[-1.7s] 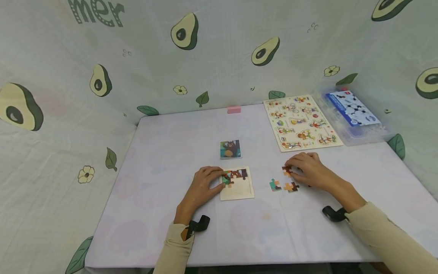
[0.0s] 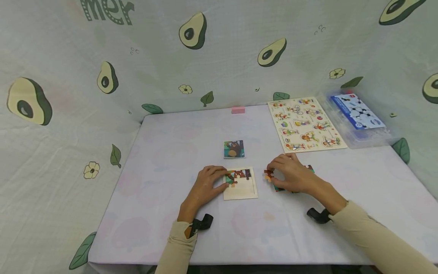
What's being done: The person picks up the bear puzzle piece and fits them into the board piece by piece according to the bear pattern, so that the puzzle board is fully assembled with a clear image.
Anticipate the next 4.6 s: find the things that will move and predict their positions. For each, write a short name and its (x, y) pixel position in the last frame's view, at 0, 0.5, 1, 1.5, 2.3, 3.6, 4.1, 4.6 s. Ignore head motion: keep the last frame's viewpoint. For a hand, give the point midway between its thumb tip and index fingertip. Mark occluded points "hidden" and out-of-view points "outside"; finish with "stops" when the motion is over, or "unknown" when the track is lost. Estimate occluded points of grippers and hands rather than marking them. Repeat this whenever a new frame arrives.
brown and orange bear chest puzzle piece: (269, 175) (262, 177) (257, 177) (252, 179) (244, 179) (237, 181) stops
right hand: (272, 177) (265, 178) (260, 179) (254, 180) (244, 181) (239, 184) stops

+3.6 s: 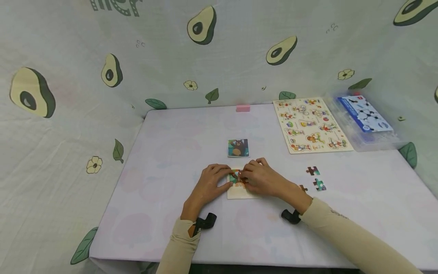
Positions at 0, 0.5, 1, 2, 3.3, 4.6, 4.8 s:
dark brown and teal edge puzzle piece: (313, 170) (313, 170) (313, 170) (313, 170) (315, 171) (299, 171) (296, 171)
right hand: (244, 183) (244, 184) (246, 185) (282, 180) (320, 172) (305, 174) (302, 175)

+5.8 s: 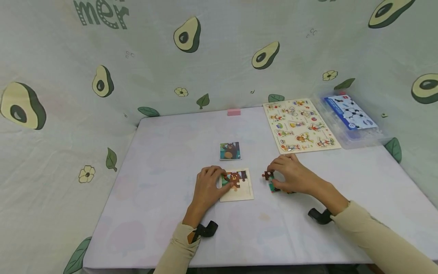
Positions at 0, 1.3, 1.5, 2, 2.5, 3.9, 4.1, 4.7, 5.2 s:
dark brown and teal edge puzzle piece: (268, 175) (255, 178) (254, 179) (249, 180) (246, 181) stops
right hand: (273, 179) (259, 181) (256, 182) (252, 183) (248, 184) (264, 181) (271, 181) (277, 188) (276, 188)

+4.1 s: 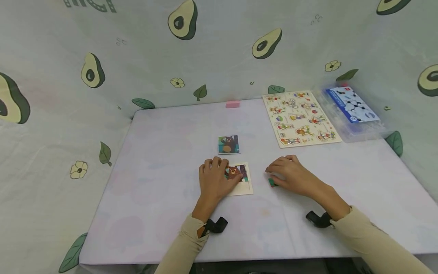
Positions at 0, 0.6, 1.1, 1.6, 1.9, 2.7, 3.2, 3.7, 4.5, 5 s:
teal corner puzzle piece with orange patch: (272, 183) (274, 182) (271, 181) (258, 180) (249, 181) (235, 186) (228, 187) stops
left hand: (236, 172) (228, 174) (227, 185) stops
right hand: (271, 177) (278, 184) (276, 184) (263, 182) (253, 182) (236, 187) (230, 189) (226, 189) (238, 186) (269, 184)

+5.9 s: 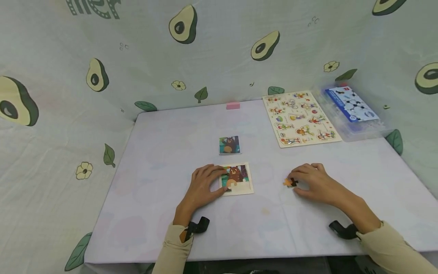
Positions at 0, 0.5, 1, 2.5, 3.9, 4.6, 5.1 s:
orange and brown bear belly puzzle piece: (291, 183) (290, 183) (282, 182) (251, 184) (238, 186) stops
right hand: (295, 187) (295, 186) (287, 184) (255, 187) (239, 188) (237, 191) (244, 189)

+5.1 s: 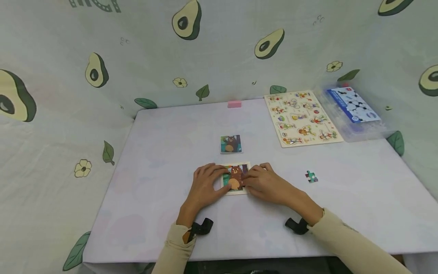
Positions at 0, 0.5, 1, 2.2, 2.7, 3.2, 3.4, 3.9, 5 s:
green and purple corner puzzle piece: (311, 177) (311, 177) (311, 177) (314, 177) (306, 177) (294, 179) (289, 180) (280, 181) (265, 183)
right hand: (247, 189) (278, 183) (300, 179) (317, 179) (310, 180) (297, 181) (292, 181) (283, 183) (266, 186)

